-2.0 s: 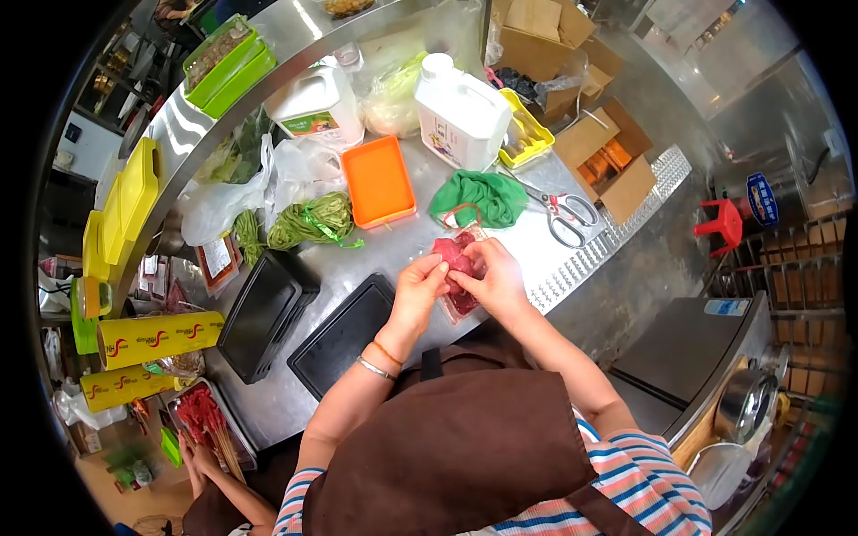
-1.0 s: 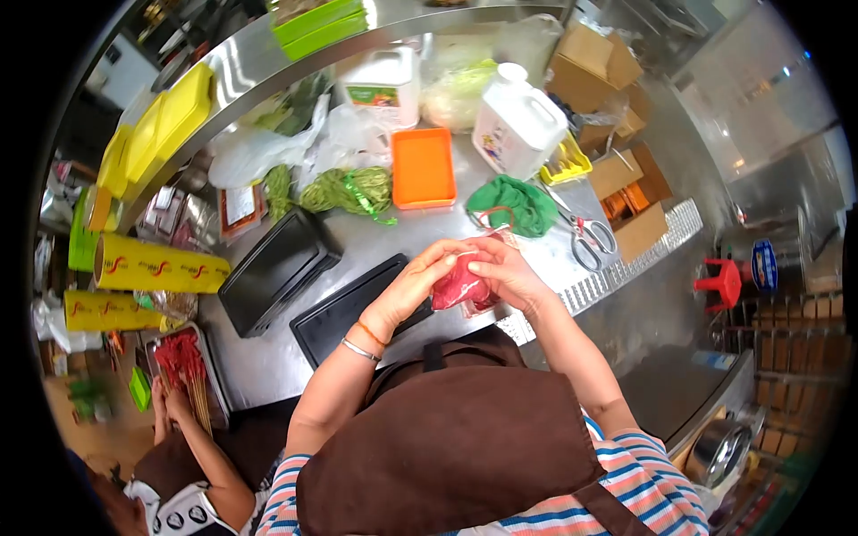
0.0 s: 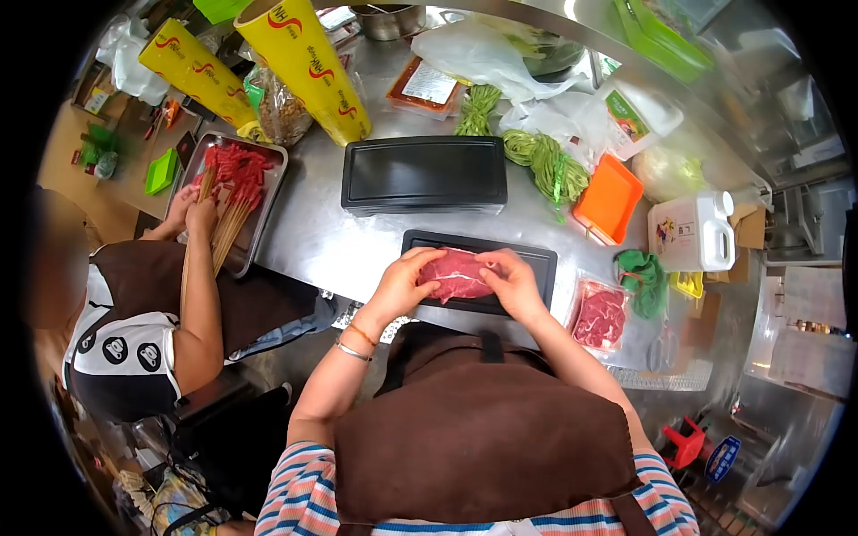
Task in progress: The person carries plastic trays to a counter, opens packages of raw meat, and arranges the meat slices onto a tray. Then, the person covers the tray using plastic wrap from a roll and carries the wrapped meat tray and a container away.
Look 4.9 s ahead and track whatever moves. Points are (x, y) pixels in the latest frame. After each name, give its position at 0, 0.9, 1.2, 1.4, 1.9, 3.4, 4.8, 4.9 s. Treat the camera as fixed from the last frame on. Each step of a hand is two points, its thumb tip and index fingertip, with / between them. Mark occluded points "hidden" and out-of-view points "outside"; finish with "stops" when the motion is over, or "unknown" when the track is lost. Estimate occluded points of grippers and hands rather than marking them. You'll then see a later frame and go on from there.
raw beef slice: (456, 275) (444, 267) (446, 267) (450, 268) (450, 268) (434, 264) stops
raw beef slice: (599, 318) (599, 318) (599, 318) (599, 318) (599, 318) (593, 317) (582, 304) (571, 300)
left hand: (440, 286)/(450, 254) (426, 269)/(429, 251) (418, 266)/(424, 250) (433, 264)/(438, 248) (428, 266)/(433, 244) (575, 332)/(584, 329) (575, 305)/(581, 294) (551, 299)/(559, 292)
right hand: (481, 272)/(478, 261) (468, 263)/(466, 252) (470, 265)/(468, 252) (472, 264)/(469, 252) (500, 261)/(499, 253) (605, 315)/(610, 312) (606, 295)/(603, 287) (598, 290)/(596, 284)

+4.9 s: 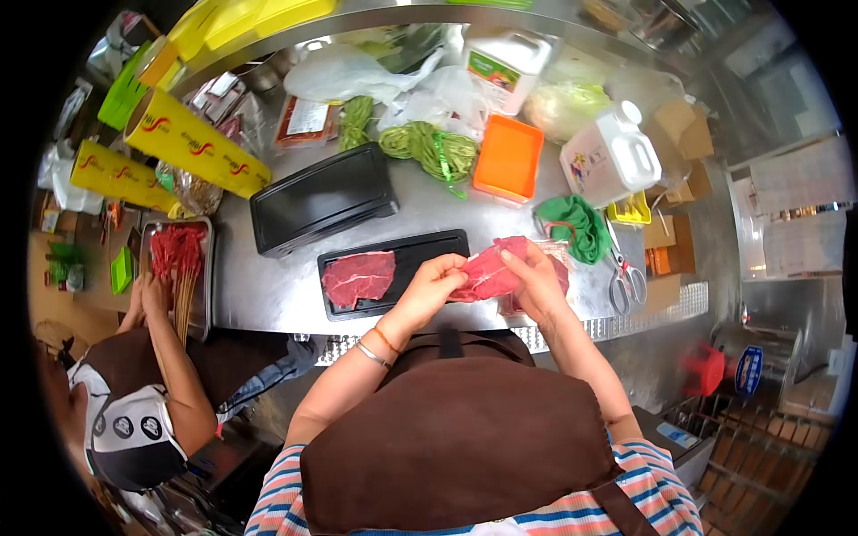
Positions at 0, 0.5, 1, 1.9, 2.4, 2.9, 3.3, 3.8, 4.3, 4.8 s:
raw beef slice: (491, 271) (438, 273) (417, 277) (425, 265) (439, 261) (441, 262) (446, 262) (424, 264) (410, 270) (420, 260)
left hand: (464, 276)/(472, 267) (405, 286)/(415, 273) (395, 289)/(394, 268) (397, 284)/(397, 256) (433, 266)/(440, 257) (431, 273)/(443, 254) (436, 268)/(450, 241) (392, 280)/(394, 271) (391, 262)/(385, 251) (389, 269)/(393, 260)
right hand: (505, 252)/(503, 247) (460, 249)/(460, 244) (437, 274)/(436, 261) (455, 265)/(455, 244) (451, 265)/(458, 260) (458, 267)/(460, 257) (464, 274)/(463, 262) unknown

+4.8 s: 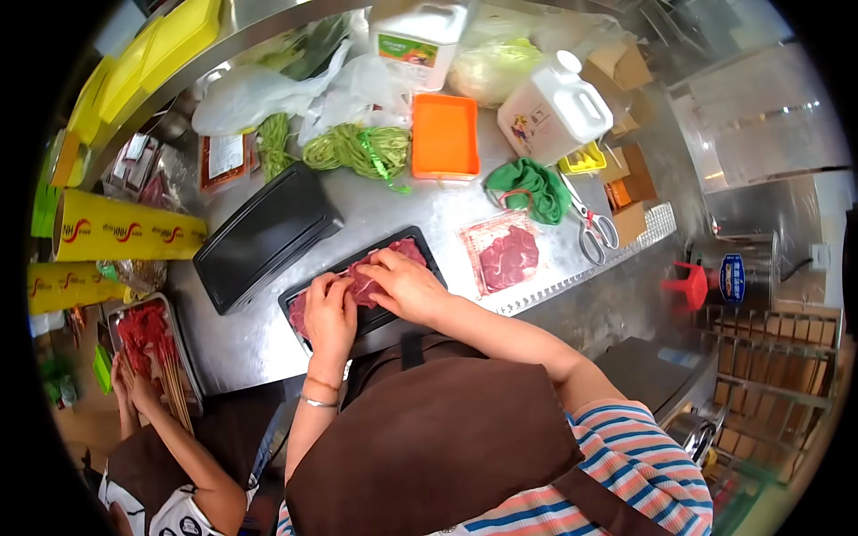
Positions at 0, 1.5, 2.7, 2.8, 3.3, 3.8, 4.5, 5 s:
raw beef slice: (508, 257) (518, 245) (510, 238) (504, 245) (451, 259) (416, 321) (398, 287) (398, 284)
left hand: (352, 292)/(352, 282) (521, 239)/(509, 222) (507, 233)/(502, 233) (505, 239)/(498, 240) (433, 250)/(429, 251) (388, 335)/(390, 326) (379, 313)/(376, 288) (375, 312)/(374, 288)
right hand: (377, 294)/(367, 272) (537, 230)/(537, 227) (537, 214)/(531, 219) (525, 215)/(523, 222) (468, 247)/(465, 234) (438, 314)/(433, 306) (425, 290)/(410, 265) (427, 290)/(412, 265)

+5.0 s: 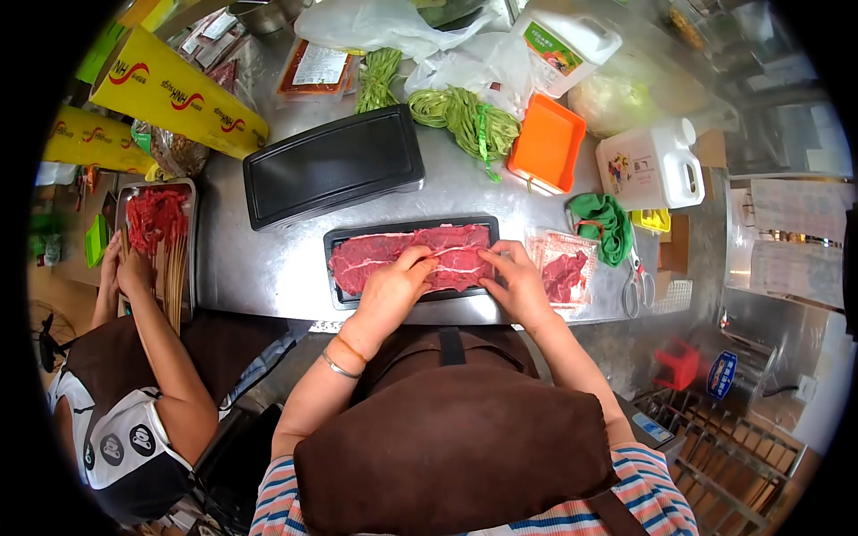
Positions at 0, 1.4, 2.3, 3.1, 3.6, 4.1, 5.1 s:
raw beef slice: (563, 276) (567, 277) (592, 279) (586, 287) (571, 284) (503, 270) (424, 276)
left hand: (430, 287)/(441, 263) (528, 294)/(540, 281) (577, 276)/(582, 270) (576, 285)/(573, 285) (559, 287)/(562, 272) (493, 259)/(501, 252) (407, 265)/(414, 252)
right hand: (485, 284)/(482, 254) (577, 287)/(582, 277) (601, 282)/(604, 273) (589, 295)/(597, 278) (566, 279)/(570, 277) (517, 263)/(517, 257) (456, 268)/(452, 249)

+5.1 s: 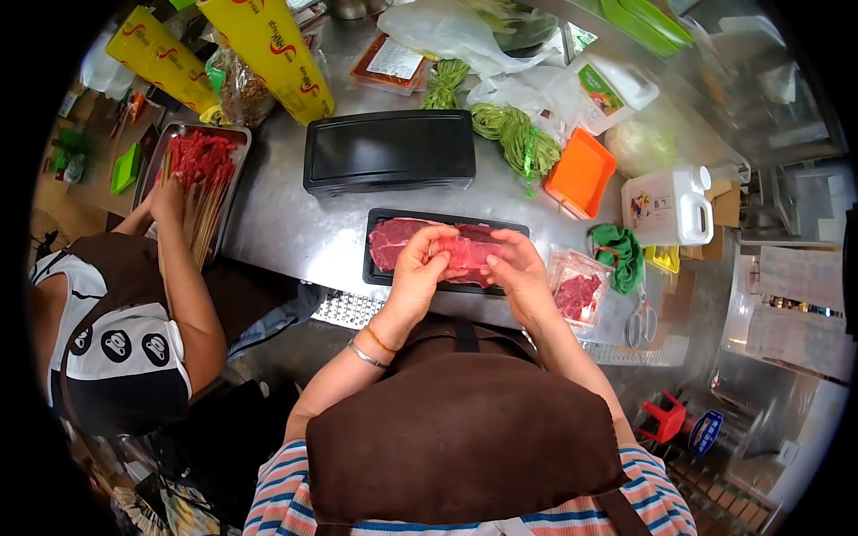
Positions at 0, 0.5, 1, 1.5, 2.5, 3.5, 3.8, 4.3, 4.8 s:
raw beef slice: (465, 256) (435, 293) (430, 266) (417, 264) (410, 255) stops
raw beef slice: (576, 295) (576, 295) (576, 295) (576, 295) (577, 293) (598, 292) (597, 293) (604, 288) (607, 291)
left hand: (450, 246)/(457, 236) (407, 292)/(409, 281) (409, 264)/(414, 255) (386, 260)/(387, 246) (488, 270)/(494, 263) (584, 291)/(585, 280) (583, 291)/(588, 274) (607, 297)/(610, 288) (607, 282)/(610, 279)
right hand: (492, 258)/(491, 241) (451, 298)/(448, 284) (446, 280)/(445, 260) (450, 274)/(451, 261) (568, 301)/(581, 286) (609, 298)/(611, 293) (611, 295)/(611, 291) stops

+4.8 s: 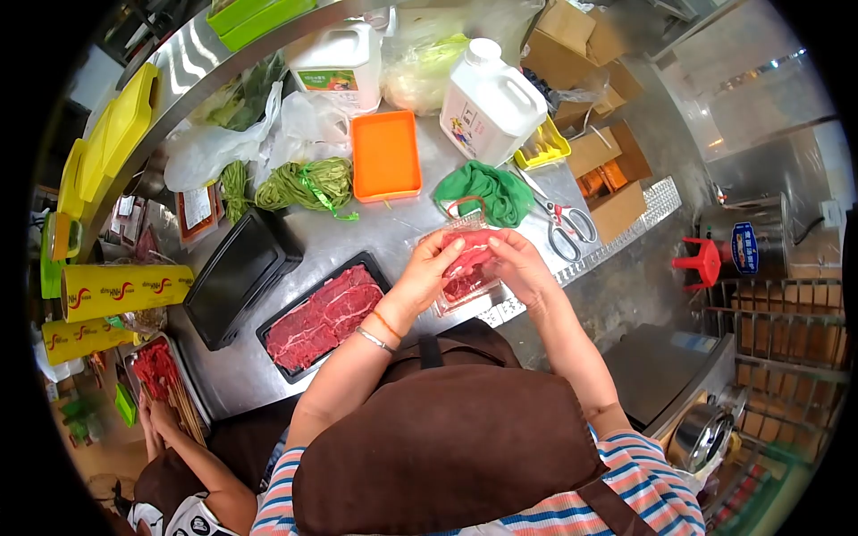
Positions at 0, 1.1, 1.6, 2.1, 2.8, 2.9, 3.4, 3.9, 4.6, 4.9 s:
raw beef slice: (471, 252) (329, 335) (277, 348) (279, 352) (282, 346) stops
left hand: (462, 245)/(468, 236) (328, 352)/(313, 329) (280, 359)/(260, 334) (286, 372)/(266, 345) (288, 369)/(269, 343) (291, 373)/(271, 343) (285, 366)/(265, 337) (284, 373)/(265, 346) (290, 373)/(267, 346) (275, 366)/(261, 348)
right hand: (488, 245)/(486, 242) (359, 329)/(347, 310) (302, 346)/(284, 324) (310, 355)/(289, 333) (313, 345)/(296, 334) (317, 343)/(300, 336) (320, 334)/(301, 330) (323, 337)/(305, 329) (341, 324)/(323, 315) (334, 328)/(319, 321)

